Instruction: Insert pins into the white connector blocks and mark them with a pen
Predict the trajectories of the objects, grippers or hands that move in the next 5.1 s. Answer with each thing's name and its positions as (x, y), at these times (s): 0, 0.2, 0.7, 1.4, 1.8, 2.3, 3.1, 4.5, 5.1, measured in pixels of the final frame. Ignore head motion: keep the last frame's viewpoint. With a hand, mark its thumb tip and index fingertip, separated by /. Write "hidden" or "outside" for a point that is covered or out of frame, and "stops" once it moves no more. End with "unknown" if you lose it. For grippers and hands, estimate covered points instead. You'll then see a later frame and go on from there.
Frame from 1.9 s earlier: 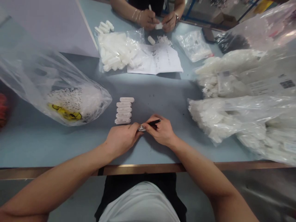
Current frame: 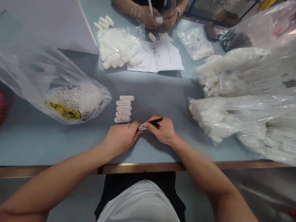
black pen: (155, 121) (155, 121) (154, 122) (154, 121) (151, 123) (154, 121) (150, 123) (167, 110) (166, 110)
white connector block: (143, 127) (143, 127) (142, 127) (143, 127) (142, 127) (143, 127) (141, 128) (146, 129) (140, 138)
left hand: (141, 131)/(135, 128) (141, 131)/(135, 129) (141, 131)/(135, 129) (141, 131)/(135, 129) (141, 130)/(134, 129) (141, 131)/(134, 129) (139, 130)/(135, 128) (142, 134)/(138, 130) (133, 142)/(127, 141)
right hand: (145, 123)/(146, 125) (144, 123)/(145, 125) (143, 123)/(144, 126) (144, 122)/(144, 124) (142, 124)/(144, 126) (144, 124)/(144, 125) (141, 125)/(143, 127) (159, 109)/(156, 114) (158, 110)/(156, 113)

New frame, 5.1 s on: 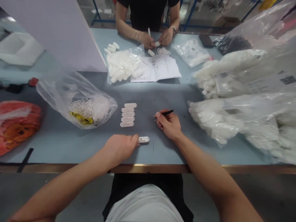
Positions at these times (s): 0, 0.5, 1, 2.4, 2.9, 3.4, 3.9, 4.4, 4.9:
black pen: (165, 113) (169, 114) (249, 110) hidden (164, 116) (163, 117) (164, 120) (165, 120) (160, 125)
white connector block: (143, 140) (119, 130) (116, 129) stops
white connector block: hidden hidden hidden hidden (151, 121) (150, 121) (150, 122) (149, 123) (150, 127)
left hand: (137, 143)/(132, 143) (136, 138)/(133, 133) (147, 131)/(143, 129) (150, 140)/(148, 136) (146, 128)/(142, 120) (145, 127)/(141, 120) (144, 126)/(141, 120) (140, 126)/(141, 122) (144, 130)/(143, 125)
right hand: (157, 113)/(156, 117) (162, 114)/(158, 116) (256, 112)/(242, 108) unknown

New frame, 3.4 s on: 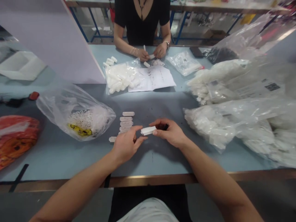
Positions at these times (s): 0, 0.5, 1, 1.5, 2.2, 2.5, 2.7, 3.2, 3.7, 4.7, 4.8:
black pen: (161, 126) (162, 129) (163, 129) (159, 134) (156, 143) (153, 145) (154, 142) (163, 133) (160, 135) (157, 139) (156, 139)
white connector block: (148, 130) (148, 131) (147, 133) (149, 136) (147, 141) (147, 140) (148, 139) (149, 138) (150, 138) (148, 139) (148, 140)
left hand: (144, 136)/(140, 129) (143, 135)/(140, 129) (139, 136)/(140, 132) (143, 139)/(142, 135) (138, 128)/(148, 132) (135, 129)/(146, 131) (136, 129)/(146, 131) (144, 137)/(142, 138) (146, 144)/(144, 138) stops
right hand: (153, 132)/(151, 127) (152, 135)/(151, 128) (152, 136)/(150, 127) (153, 136)/(151, 135) (151, 140)/(147, 137) (153, 140)/(147, 138) (156, 140)/(148, 140) (157, 130)/(151, 130) (154, 133)/(150, 134) (150, 138)/(149, 140) (150, 139)/(149, 141)

